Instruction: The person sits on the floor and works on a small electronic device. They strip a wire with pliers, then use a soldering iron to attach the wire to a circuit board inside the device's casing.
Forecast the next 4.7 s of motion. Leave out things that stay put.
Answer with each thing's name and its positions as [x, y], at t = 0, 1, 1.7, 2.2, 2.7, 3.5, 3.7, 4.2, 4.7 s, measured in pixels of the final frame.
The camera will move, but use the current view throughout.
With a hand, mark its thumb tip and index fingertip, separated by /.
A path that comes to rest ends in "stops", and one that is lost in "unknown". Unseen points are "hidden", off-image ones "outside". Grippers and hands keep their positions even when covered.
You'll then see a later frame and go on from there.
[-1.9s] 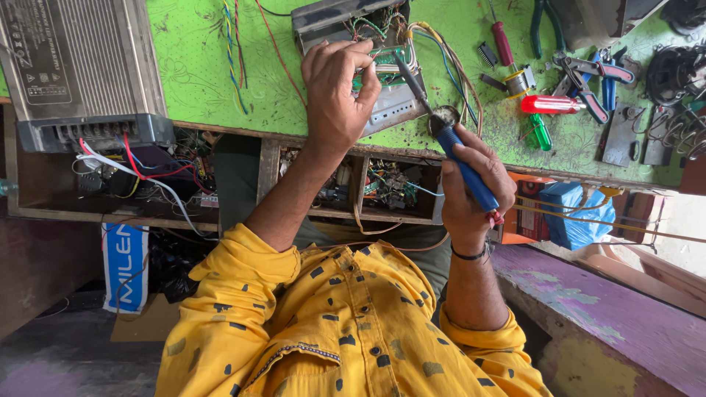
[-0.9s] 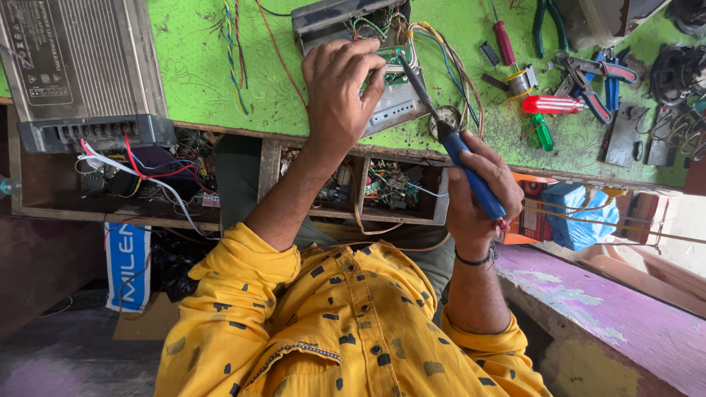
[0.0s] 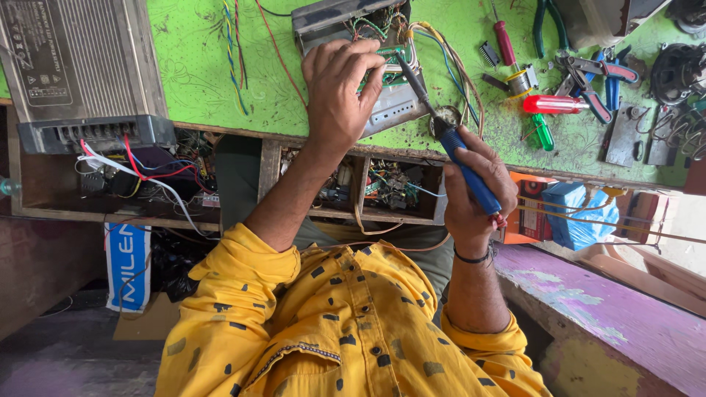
blue-handled soldering iron: [448, 136] [448, 137] [446, 135] [448, 133] [608, 222] [490, 188] [490, 184] [487, 176] [456, 156]
left hand: [383, 71]/[378, 62] [383, 75]/[378, 68] [374, 74]/[368, 68] [374, 73]/[369, 68] [347, 49]/[343, 43] [427, 108]/[423, 107] [420, 105]/[417, 103] [429, 102]/[423, 103] [366, 71]/[358, 69]
right hand: [447, 164]/[459, 149] [450, 163]/[462, 150] [448, 161]/[460, 147] [447, 160]/[459, 145] [605, 223]/[615, 222] [490, 210]/[502, 198] [484, 201]/[498, 189] [485, 192]/[498, 181] [459, 184]/[475, 166]

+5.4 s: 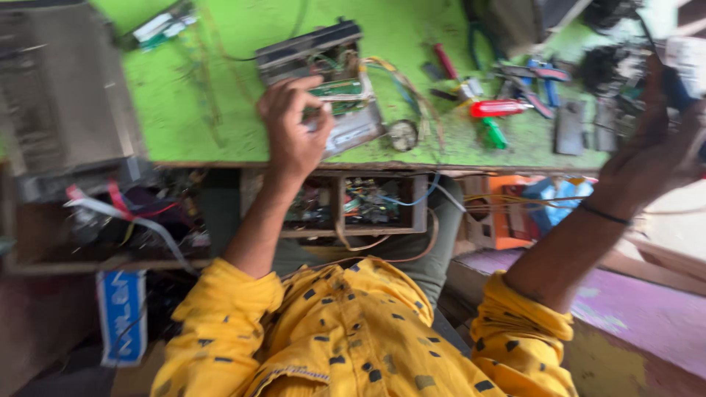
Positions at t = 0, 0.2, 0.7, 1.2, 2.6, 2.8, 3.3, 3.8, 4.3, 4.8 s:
blue-handled soldering iron: [675, 86] [668, 167] [406, 153] [399, 145] [399, 146] [391, 151] [393, 152] [393, 152] [398, 150] [407, 149]
left hand: [326, 108]/[318, 106] [329, 105]/[321, 103] [330, 105]/[324, 102] [334, 103]/[326, 104] [336, 106]/[328, 104] stops
right hand: [697, 112]/[685, 105] [667, 126]/[653, 135] [409, 178]/[418, 159] [402, 170]/[410, 153] [400, 172]/[408, 154] [392, 176]/[399, 161] [394, 175]/[400, 162] [394, 175]/[402, 162] [398, 172]/[406, 159] [407, 173]/[417, 159]

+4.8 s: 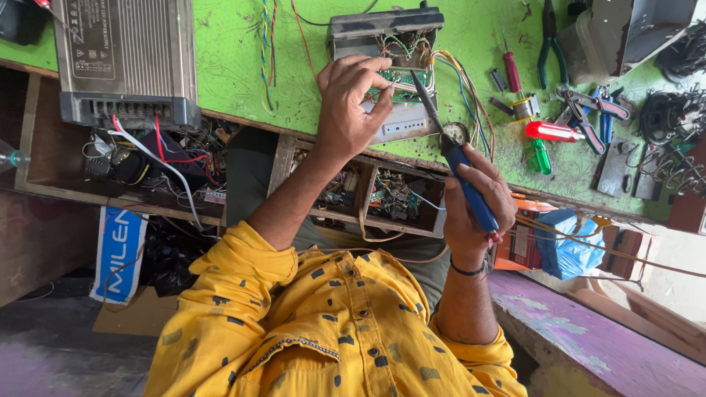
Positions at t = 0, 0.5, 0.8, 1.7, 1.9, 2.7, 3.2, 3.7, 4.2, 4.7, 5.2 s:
right hand: [447, 177]/[461, 166] [440, 176]/[452, 165] [441, 175]/[453, 162] [444, 172]/[455, 163] [446, 175]/[458, 164] [445, 171]/[458, 162] [447, 171]/[460, 161] [466, 178]/[477, 167] [452, 172]/[465, 160] [445, 176]/[454, 161] [449, 173]/[461, 161]

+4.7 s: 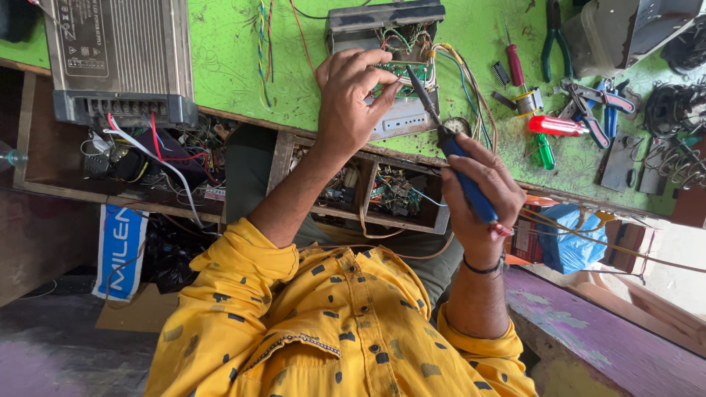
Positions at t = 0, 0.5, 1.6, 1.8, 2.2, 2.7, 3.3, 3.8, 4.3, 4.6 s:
blue-handled soldering iron: [450, 144] [453, 146] [457, 146] [455, 145] [463, 149] [504, 149] [472, 159] [478, 165] [465, 164] [471, 167]
short thin piece of wire: [403, 78] [402, 77] [391, 79] [391, 78] [398, 79] [436, 175] [428, 202] [420, 200] [421, 209] [423, 213]
left hand: [400, 89]/[392, 83] [398, 89]/[391, 85] [389, 88]/[382, 85] [390, 87]/[382, 85] [394, 89]/[386, 87] [418, 184]/[417, 172] [416, 213]/[414, 200] [414, 205]/[409, 200] [415, 217]/[408, 209] [417, 220]/[411, 210]
right hand: [446, 172]/[456, 157] [450, 170]/[462, 156] [453, 170]/[467, 156] [451, 168]/[464, 155] [459, 173]/[476, 161] [442, 188]/[465, 179] [429, 200]/[438, 194] [424, 213]/[444, 201] [421, 217]/[428, 208] [418, 218]/[430, 208]

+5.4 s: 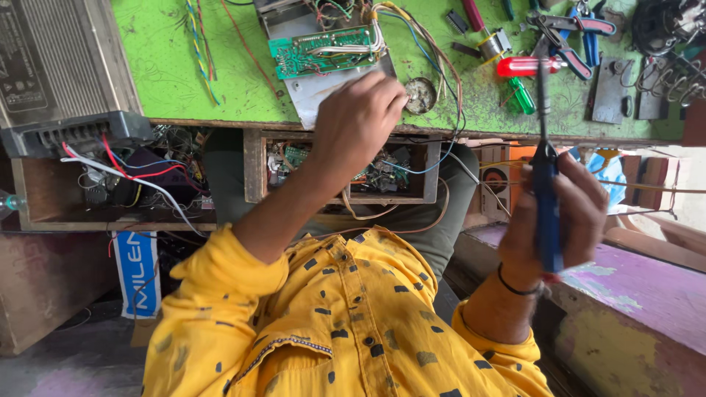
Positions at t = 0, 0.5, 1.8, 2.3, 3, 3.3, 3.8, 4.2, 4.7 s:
blue-handled soldering iron: [545, 163] [532, 175] [455, 183] [426, 136] [407, 119] [408, 118] [406, 120] [405, 118] [393, 120]
short thin piece of wire: hidden hidden hidden [360, 54] [347, 53] stops
left hand: [404, 102]/[396, 100] [406, 85]/[401, 86] [295, 78]/[282, 77] [349, 61]/[339, 66] [342, 60]/[337, 63] [342, 61]/[337, 63] [343, 63]/[337, 65] [343, 59]/[334, 62] [342, 58]/[333, 60]
right hand: [528, 195]/[557, 178] [523, 202]/[552, 187] [436, 198]/[455, 183] [429, 165]/[444, 149] [408, 147]/[418, 128] [411, 147]/[423, 128] [410, 149]/[416, 131] [406, 145]/[412, 126] [396, 152]/[398, 133]

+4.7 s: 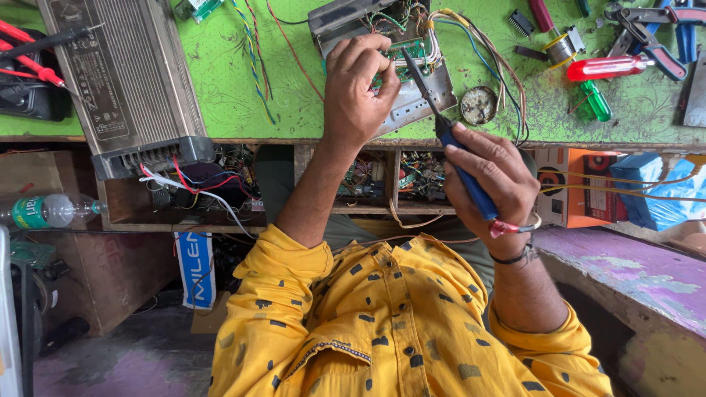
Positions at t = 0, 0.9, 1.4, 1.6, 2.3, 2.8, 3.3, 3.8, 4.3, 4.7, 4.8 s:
blue-handled soldering iron: [447, 133] [448, 137] [448, 134] [447, 133] [455, 141] [454, 134] [450, 132] [482, 90] [476, 89] [473, 97] [473, 98]
right hand: [449, 165]/[453, 148] [451, 166]/[454, 152] [451, 163]/[455, 147] [451, 162]/[454, 148] [456, 169]/[463, 152] [457, 166]/[465, 146] [453, 163]/[459, 143] [483, 112]/[479, 88] [477, 112]/[470, 88] [477, 120]/[468, 94] [476, 120]/[468, 95]

